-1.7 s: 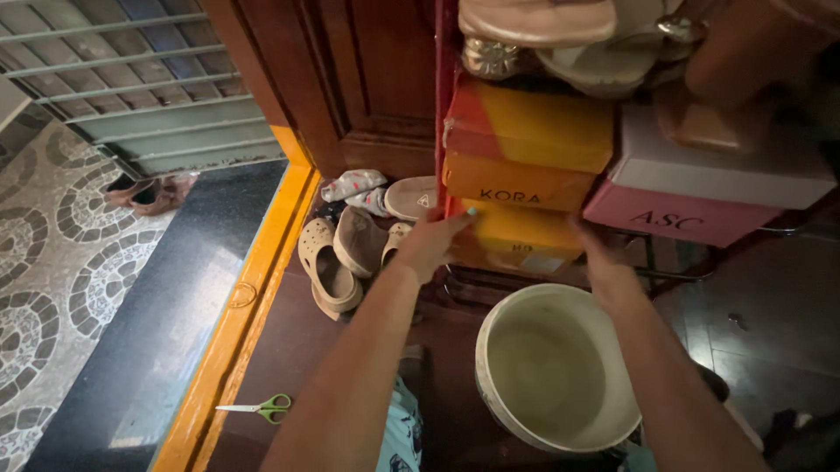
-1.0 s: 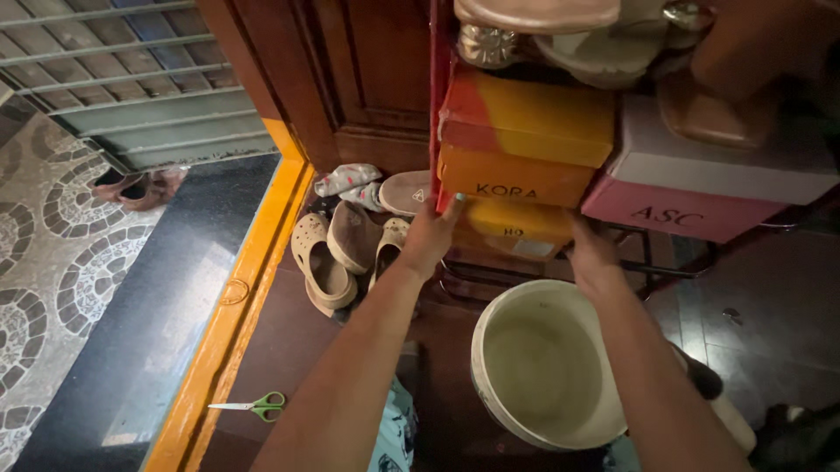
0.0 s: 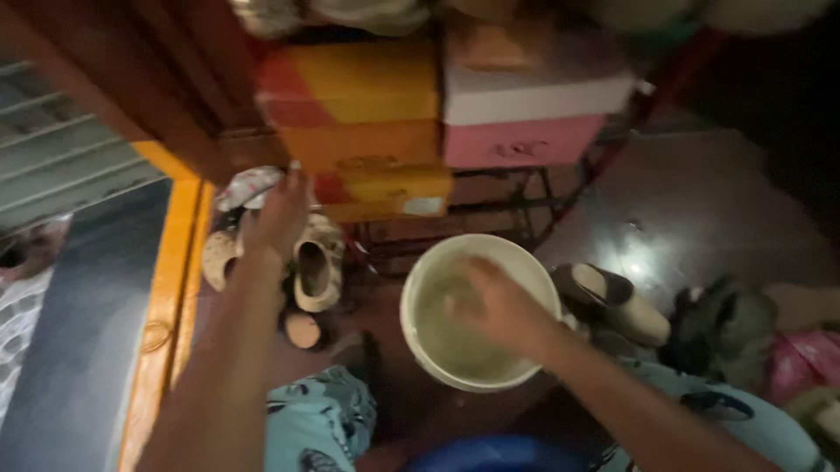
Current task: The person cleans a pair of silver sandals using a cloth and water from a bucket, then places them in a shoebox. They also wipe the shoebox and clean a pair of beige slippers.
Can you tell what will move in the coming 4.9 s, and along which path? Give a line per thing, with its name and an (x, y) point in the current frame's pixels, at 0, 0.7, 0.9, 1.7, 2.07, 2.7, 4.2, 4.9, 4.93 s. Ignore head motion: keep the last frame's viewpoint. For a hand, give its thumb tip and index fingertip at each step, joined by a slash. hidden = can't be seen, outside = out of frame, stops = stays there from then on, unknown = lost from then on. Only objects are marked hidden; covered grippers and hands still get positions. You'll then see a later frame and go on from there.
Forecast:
left hand: (304, 183)/(298, 172) (478, 342)/(462, 314) (538, 355)/(513, 314) (589, 340)/(569, 316) (582, 345)/(564, 311) (567, 339)/(543, 305) (571, 344)/(545, 307) (583, 347)/(557, 306) (588, 345)/(564, 303)
right hand: (452, 312)/(459, 265) outside/(531, 418) outside/(560, 426) outside/(548, 432) outside/(527, 455) outside/(490, 453) (521, 467)/(510, 437) outside/(561, 448) (584, 456)/(572, 429)

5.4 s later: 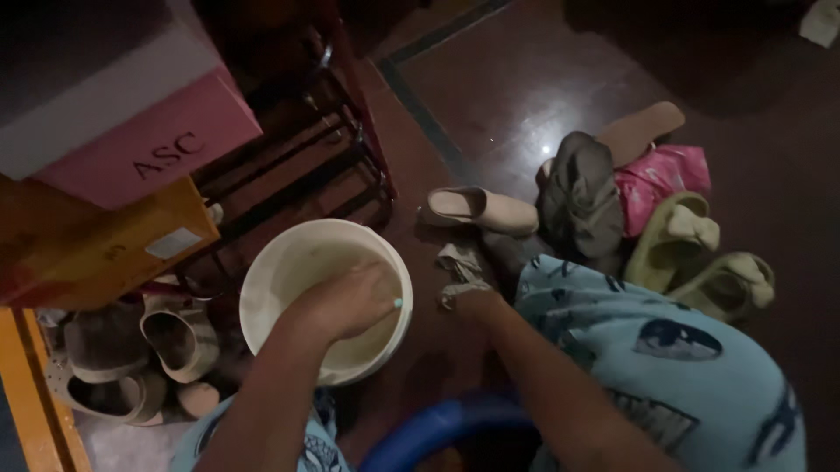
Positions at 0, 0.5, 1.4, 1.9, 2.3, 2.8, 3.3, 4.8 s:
beige platform clog slipper: (483, 210) (483, 210) (483, 210) (480, 216) (464, 203) (358, 207) (333, 247) (397, 294)
crumpled beige cleaning cloth: (461, 273) (448, 269) (467, 272) (472, 275) (469, 278) (382, 306) (336, 340) (458, 285)
left hand: (392, 306)/(386, 281) (333, 306)/(319, 261) (338, 312)/(326, 272) (331, 320)/(316, 282) (340, 306)/(338, 269) (293, 268)/(352, 245) (316, 283)/(346, 260) (294, 287)/(396, 293)
right hand: (456, 319)/(461, 305) (452, 278)/(451, 265) (473, 209)/(503, 215) (483, 214)/(499, 214) (475, 204)/(484, 203) (382, 224)/(401, 221) (346, 284)/(349, 262) (447, 208)/(460, 203)

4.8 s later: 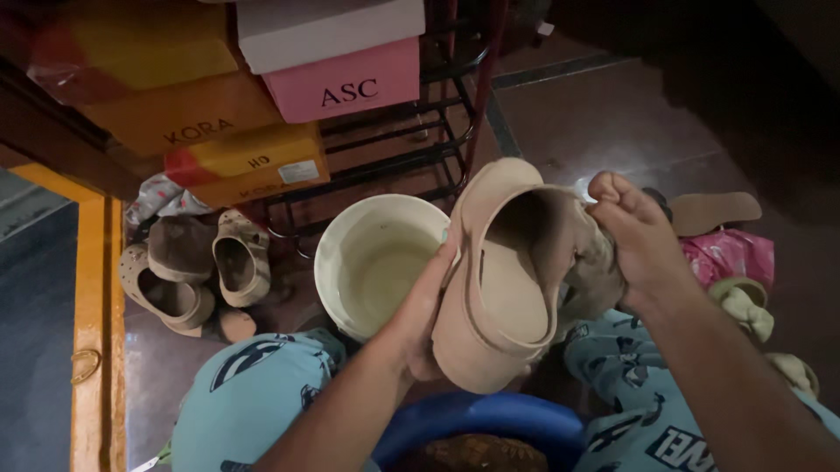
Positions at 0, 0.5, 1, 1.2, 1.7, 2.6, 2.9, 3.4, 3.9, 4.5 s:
beige platform clog slipper: (503, 273) (501, 269) (487, 255) (478, 239) (464, 246) (476, 252) (475, 246) (489, 267) (519, 279) (450, 248)
crumpled beige cleaning cloth: (592, 269) (589, 268) (596, 253) (584, 230) (517, 215) (593, 200) (491, 241) (531, 290) (557, 320) (480, 292)
left hand: (445, 230)/(515, 267) (444, 236)/(507, 265) (466, 244)/(492, 254) (474, 250)/(483, 256) (459, 245)/(476, 248) (442, 238)/(489, 247) (451, 242)/(491, 251) (488, 280)/(498, 289) (528, 308)/(525, 293) (423, 255)/(463, 260)
right hand: (587, 205)/(605, 203) (583, 211)/(605, 208) (618, 180)/(611, 177) (623, 184)/(602, 181) (535, 229)/(521, 210) (616, 199)/(639, 154) (521, 272)/(493, 240) (508, 272)/(489, 240) (512, 259)/(495, 241) (522, 329)/(467, 287)

